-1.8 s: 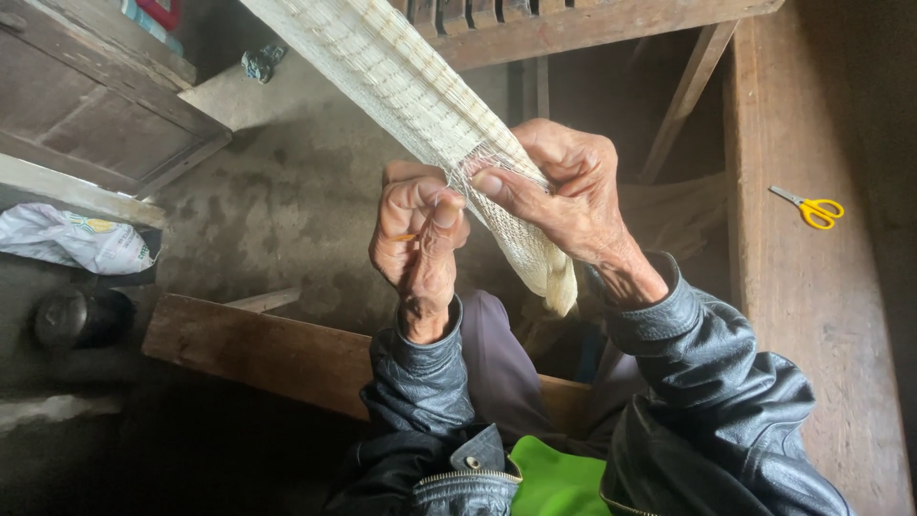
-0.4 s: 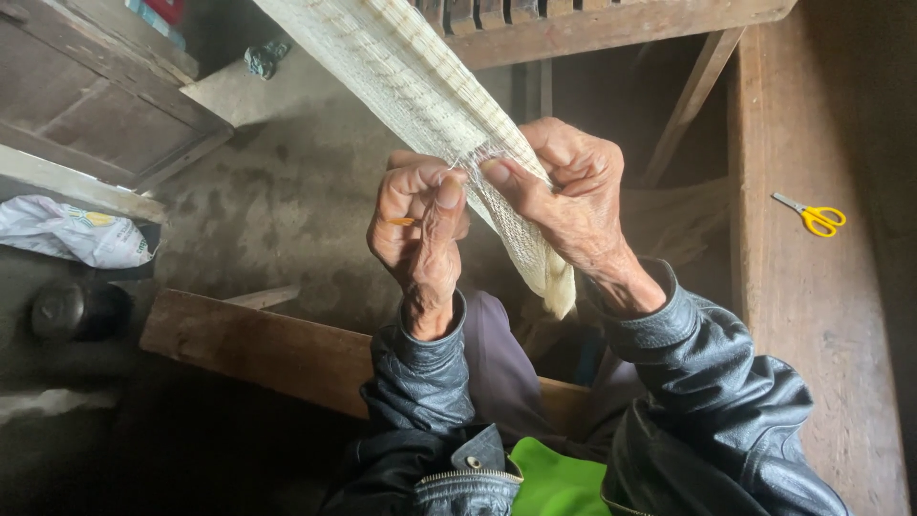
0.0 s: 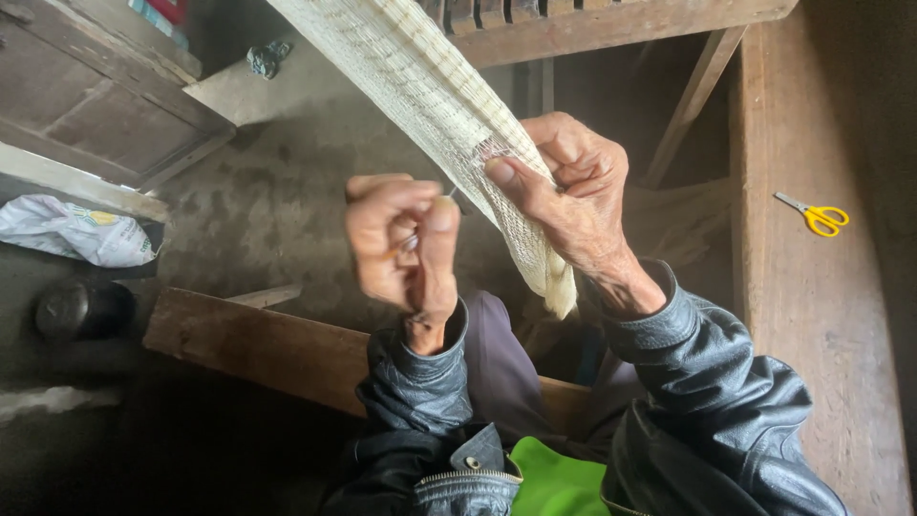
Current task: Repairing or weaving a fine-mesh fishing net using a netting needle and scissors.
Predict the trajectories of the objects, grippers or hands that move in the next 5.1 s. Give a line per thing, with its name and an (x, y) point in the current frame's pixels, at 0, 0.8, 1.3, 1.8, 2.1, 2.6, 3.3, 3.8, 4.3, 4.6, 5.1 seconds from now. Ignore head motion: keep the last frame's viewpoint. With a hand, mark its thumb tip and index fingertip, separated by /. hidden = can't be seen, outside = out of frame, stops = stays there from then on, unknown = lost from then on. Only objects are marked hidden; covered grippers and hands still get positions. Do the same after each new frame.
white fine-mesh fishing net: (450, 115) (446, 123) (442, 132) (447, 142) (447, 144) stops
orange netting needle wound with white thread: (410, 242) (434, 253) (437, 264) (444, 265) (443, 262) (432, 278) (415, 276) (429, 276) (431, 272) hidden hidden
left hand: (442, 201)/(430, 189) (458, 177)/(467, 165) (462, 193)/(465, 184) (468, 195)/(467, 184) (467, 194)/(467, 185) (462, 208)/(463, 200) (464, 218)/(456, 205) (471, 204)/(467, 196) (465, 194)/(467, 188) (456, 195)/(449, 180) (462, 204)/(459, 190)
right hand: (489, 160)/(488, 136) (492, 178)/(484, 171) (486, 183)/(481, 174) (480, 179)/(473, 161) (482, 177)/(479, 158) (489, 168)/(486, 168) (486, 173)/(483, 165) (478, 182)/(474, 170) stops

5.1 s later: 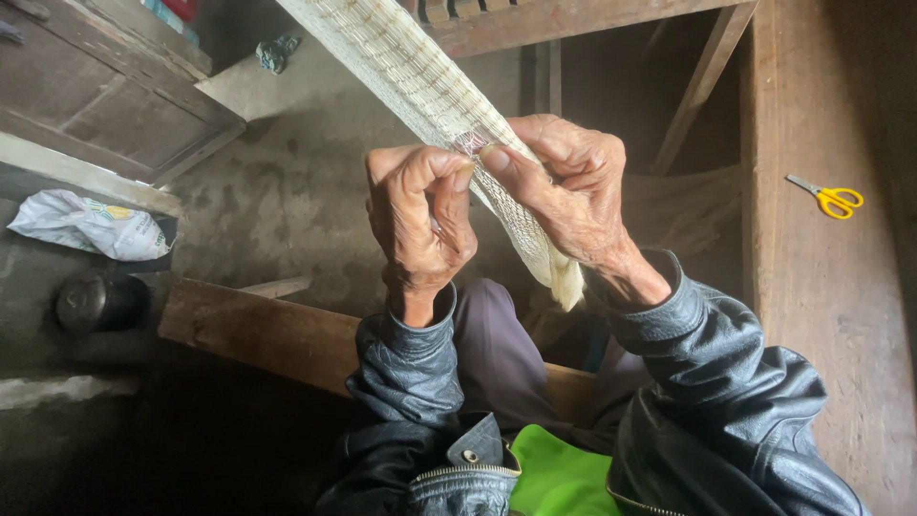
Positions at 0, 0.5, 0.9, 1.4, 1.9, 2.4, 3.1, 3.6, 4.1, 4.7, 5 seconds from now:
orange netting needle wound with white thread: hidden hidden hidden (407, 212) (405, 212) (411, 211) (422, 256) hidden hidden hidden (457, 278)
left hand: (462, 172)/(459, 158) (466, 168)/(464, 158) (469, 166)/(467, 159) (458, 157)/(447, 152) (464, 156)/(446, 149) (458, 157)/(446, 150) (490, 212)/(483, 201) (521, 255)/(527, 236) (553, 275)/(565, 249) (478, 265)/(487, 246) (434, 263)/(452, 242)
right hand: (479, 148)/(470, 132) (482, 148)/(474, 133) (485, 142)/(481, 135) (464, 144)/(462, 132) (467, 148)/(465, 138) (474, 150)/(473, 137) (467, 141)/(468, 138) (464, 146)/(465, 137) (467, 152)/(470, 141) (489, 141)/(485, 133) (490, 155)/(491, 138)

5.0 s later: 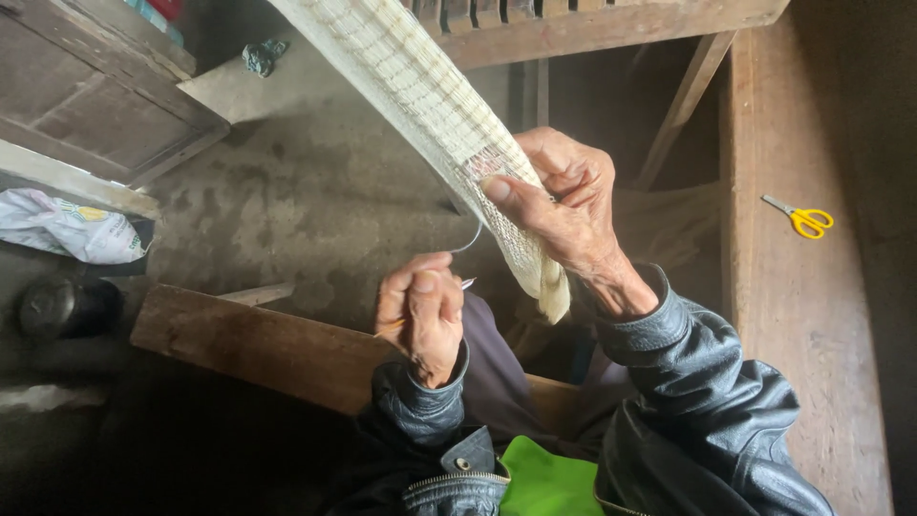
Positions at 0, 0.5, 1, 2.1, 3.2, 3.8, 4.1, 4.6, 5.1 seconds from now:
orange netting needle wound with white thread: (447, 291) (440, 256) (451, 202) (417, 262) hidden hidden hidden (418, 333) (438, 319)
left hand: (425, 276)/(442, 255) (417, 212)/(438, 190) (473, 152)/(477, 142) (399, 215)/(421, 251) (492, 269)/(507, 249) (509, 251)/(521, 235) (473, 270)/(484, 258) (431, 308)/(446, 290) (448, 311)/(478, 309)
right hand: (484, 173)/(485, 156) (483, 188)/(493, 157) (485, 178)/(493, 153) (522, 145)/(517, 135) (497, 144)/(500, 141) (491, 152)/(500, 154) (513, 148)/(502, 148) (523, 153)/(499, 134) (513, 154)/(495, 131)

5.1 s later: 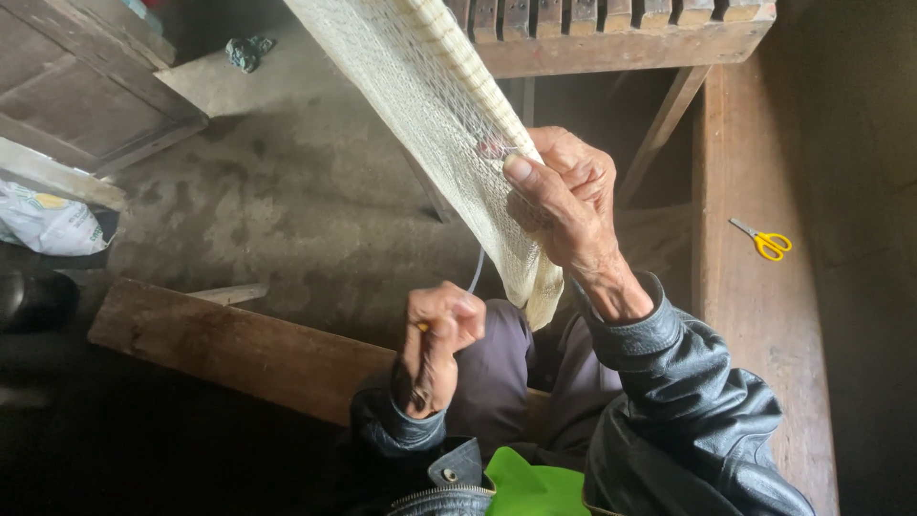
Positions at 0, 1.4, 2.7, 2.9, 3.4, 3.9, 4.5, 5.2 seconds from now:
orange netting needle wound with white thread: (433, 324) hidden hidden hidden (404, 235) (431, 196) stops
left hand: (444, 316)/(472, 315) (462, 282)/(476, 295) (385, 243)/(386, 225) (344, 289)/(355, 271) (426, 231)/(429, 206) (466, 180)/(471, 155) (470, 170)/(471, 146) (466, 172)/(463, 150)
right hand: (515, 167)/(498, 144) (504, 159)/(501, 149) (558, 176)/(513, 138) (527, 203)/(503, 131) (530, 175)/(510, 139) (559, 175)/(517, 135) (555, 181)/(512, 135) (541, 181)/(508, 133)

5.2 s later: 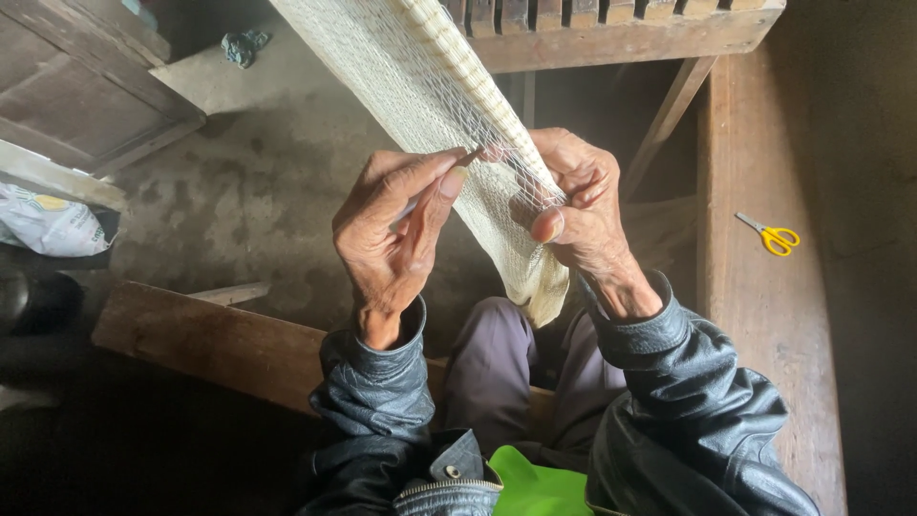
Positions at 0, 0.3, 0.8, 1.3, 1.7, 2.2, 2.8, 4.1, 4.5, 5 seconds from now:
orange netting needle wound with white thread: (421, 198) (429, 196) (428, 198) (425, 198) (421, 198) (350, 264) (252, 355) (299, 307) (360, 285) (518, 326)
left hand: (462, 177)/(459, 154) (469, 178)/(466, 153) (466, 185)/(462, 158) (467, 183)/(463, 156) (454, 188)/(449, 159) (339, 246)/(350, 235) (205, 371)/(224, 362) (294, 311)/(303, 304) (354, 282)/(368, 276) (510, 310)/(533, 309)
right hand: (540, 186)/(506, 133) (536, 183)/(505, 131) (532, 182)/(505, 129) (525, 182)/(503, 128) (515, 177)/(497, 122) (526, 174)/(509, 118) (518, 165)/(508, 115) (534, 153)/(536, 144) (537, 144)/(536, 139) (515, 137)/(514, 135)

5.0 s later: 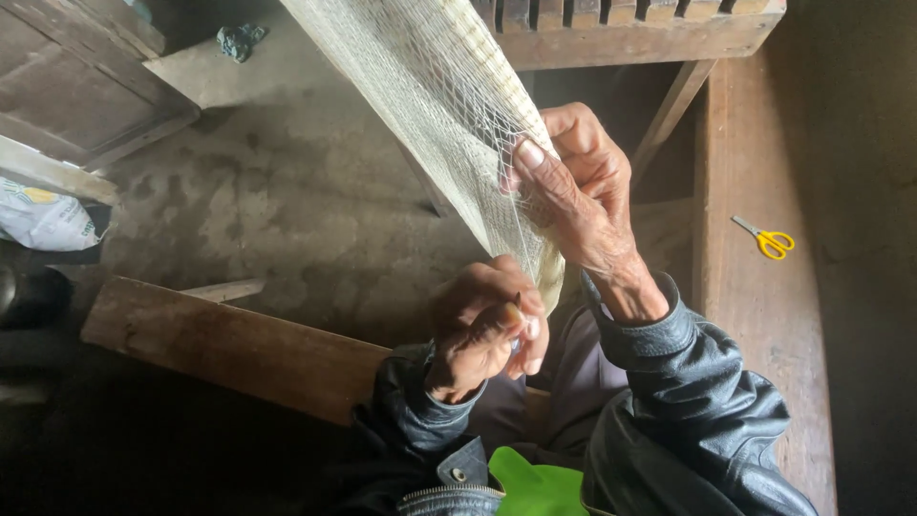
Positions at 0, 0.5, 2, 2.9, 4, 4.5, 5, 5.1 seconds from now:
white fine-mesh fishing net: (461, 129) (456, 114) (420, 103) (440, 108) (448, 96) (456, 104) (451, 116) (429, 122)
orange netting needle wound with white thread: (516, 330) (469, 297) (424, 223) (436, 239) (435, 211) (384, 282) (386, 217) (399, 213)
left hand: (508, 314)/(531, 313) (455, 285)/(479, 281) (423, 238)/(430, 214) (435, 231)/(446, 210) (435, 209)/(439, 183) (386, 271)/(392, 248) (406, 216)/(409, 192) (435, 206)/(426, 170)
right hand: (515, 141)/(513, 138) (524, 145)/(522, 136) (473, 143)/(470, 130) (511, 143)/(506, 128) (518, 131)/(513, 109) (530, 129)/(528, 113) (516, 174)/(533, 152) (508, 197)/(518, 181)

